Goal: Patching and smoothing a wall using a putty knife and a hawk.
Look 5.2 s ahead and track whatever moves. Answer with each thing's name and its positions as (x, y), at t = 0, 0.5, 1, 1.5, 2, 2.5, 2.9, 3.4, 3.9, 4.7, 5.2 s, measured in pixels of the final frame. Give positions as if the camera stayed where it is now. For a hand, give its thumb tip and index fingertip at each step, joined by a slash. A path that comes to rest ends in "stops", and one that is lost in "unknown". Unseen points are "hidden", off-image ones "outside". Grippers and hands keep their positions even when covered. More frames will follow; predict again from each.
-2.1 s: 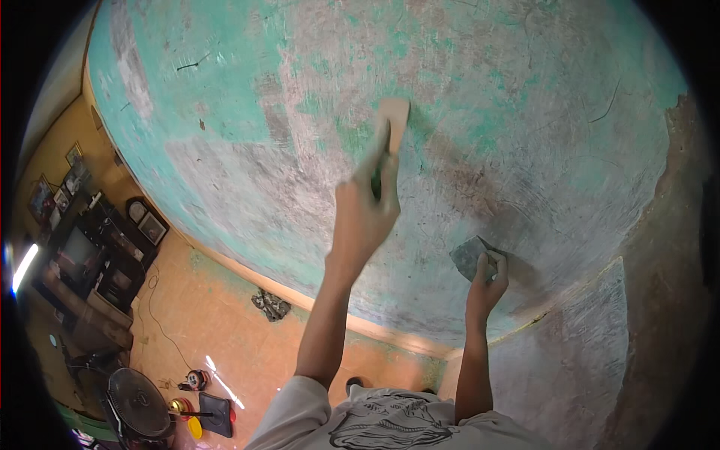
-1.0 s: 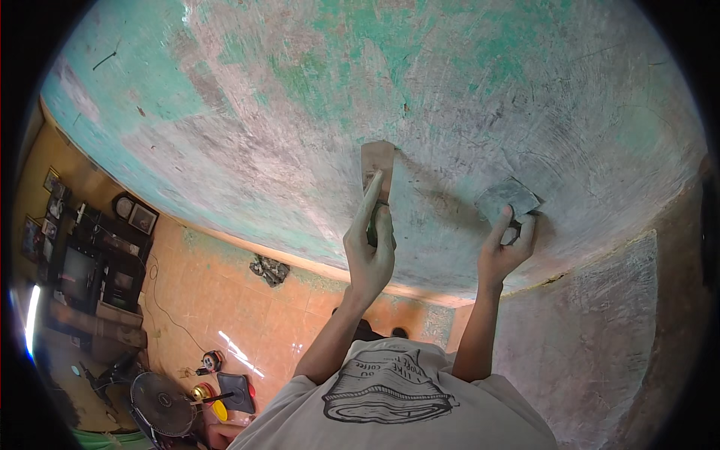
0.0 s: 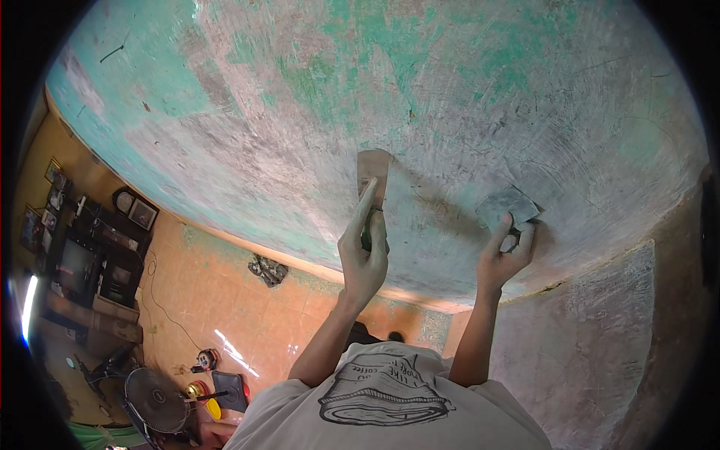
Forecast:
green-handled putty knife: (370, 197) (371, 198) (373, 198) (368, 189) (373, 197) (373, 195) (364, 190) (386, 147) (378, 283) (441, 242) (457, 217)
square metal scraper plate: (507, 210) (508, 209) (507, 209) (507, 209) (507, 213) (511, 212) (503, 218) (435, 303) (385, 330) (340, 175) (350, 168)
left hand: (378, 216)/(375, 185) (378, 215)/(375, 183) (378, 213)/(376, 181) (371, 209)/(373, 176) (376, 214)/(378, 184) (379, 207)/(383, 179) (366, 211)/(370, 180) (385, 283)/(383, 278) (368, 324)/(366, 321) (324, 187)/(332, 194) (337, 173)/(340, 179)
right hand: (506, 216)/(507, 226) (506, 216)/(507, 225) (506, 216)/(507, 225) (504, 215)/(506, 225) (506, 219)/(507, 228) (504, 222)/(504, 226) (500, 232)/(495, 235) (419, 289)/(425, 296) (374, 289)/(374, 281) (437, 261)/(449, 220) (453, 240)/(477, 198)

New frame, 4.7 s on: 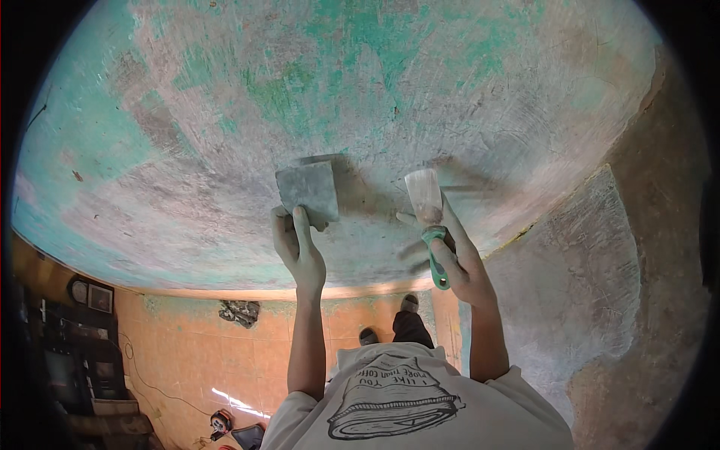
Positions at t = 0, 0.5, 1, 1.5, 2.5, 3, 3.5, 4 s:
green-handled putty knife: (431, 225) (439, 198) (422, 202) stops
left hand: (295, 209)/(305, 214) (300, 191)/(303, 196) (303, 195)/(300, 193) (307, 192)/(290, 179) stops
right hand: (434, 244)/(431, 203) (443, 219)/(452, 175) (423, 221)/(432, 182) (418, 220)/(425, 182) (417, 217)/(422, 178) (420, 218)/(426, 180) (416, 219)/(420, 181) (420, 222)/(424, 185)

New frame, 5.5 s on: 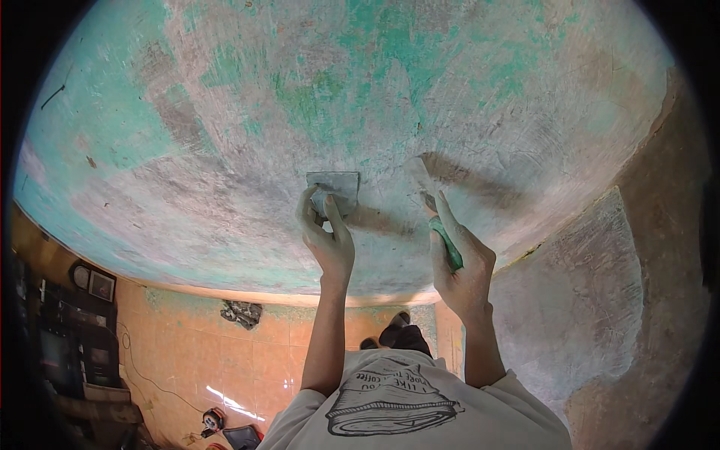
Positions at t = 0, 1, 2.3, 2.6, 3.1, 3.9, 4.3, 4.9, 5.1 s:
green-handled putty knife: (433, 214) (427, 214) (417, 216) (415, 205) (394, 266) (415, 284) (383, 230) (367, 219) (370, 214)
square metal scraper plate: (333, 193) (333, 195) (332, 195) (332, 193) (301, 261) (313, 287) (287, 263) (277, 214) (282, 212)
left hand: (329, 200)/(311, 187) (328, 201)/(312, 187) (327, 201)/(311, 187) (328, 200)/(311, 185) (298, 275)/(283, 261) (310, 296)/(305, 286) (281, 269)/(276, 251) (268, 223)/(258, 192) (272, 221)/(269, 195)
right hand: (436, 233)/(441, 195) (433, 233)/(440, 195) (414, 238)/(432, 199) (414, 227)/(431, 186) (398, 287)/(398, 249) (419, 300)/(418, 273) (371, 253)/(386, 223) (357, 236)/(380, 210) (357, 234)/(382, 206)

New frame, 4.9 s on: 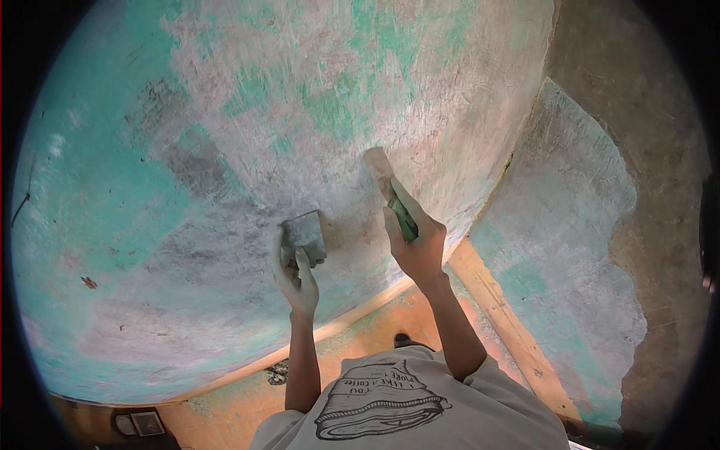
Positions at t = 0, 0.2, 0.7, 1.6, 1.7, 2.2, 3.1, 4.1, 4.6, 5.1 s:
left hand: (298, 251)/(275, 229) (300, 248)/(285, 227) (298, 249)/(282, 232) (303, 248)/(289, 230) stops

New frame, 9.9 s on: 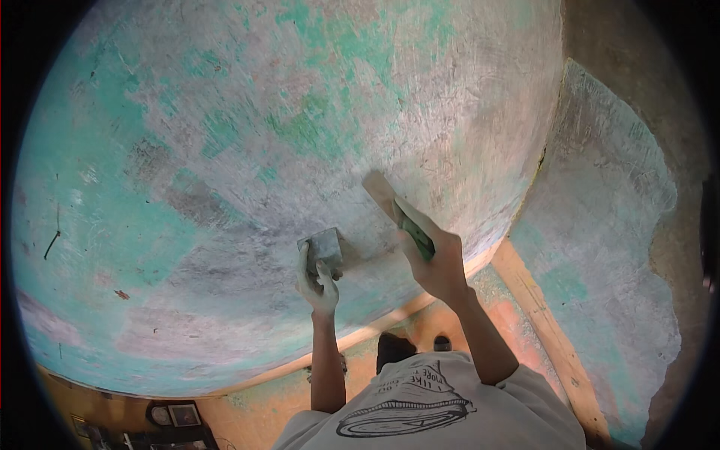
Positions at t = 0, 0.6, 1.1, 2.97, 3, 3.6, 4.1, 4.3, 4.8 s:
green-handled putty knife: (398, 215) (395, 209) (389, 213) (414, 198) (415, 193) (414, 211) (413, 209) stops
square metal scraper plate: (321, 251) (321, 250) (323, 249) (335, 243) (335, 242) (337, 244) (344, 244) stops
left hand: (320, 261)/(304, 242) (316, 261)/(301, 242) (320, 261)/(306, 242) (333, 250)/(320, 239) (333, 249)/(320, 238) (338, 251)/(326, 238) (343, 253)/(332, 240) stops
right hand: (406, 236)/(407, 202) (403, 235)/(401, 201) (395, 234)/(392, 202) (418, 207)/(411, 177) (416, 194)/(409, 165) (420, 226)/(417, 196) (416, 228)/(417, 195) (419, 224)/(416, 195) (413, 225)/(412, 191)

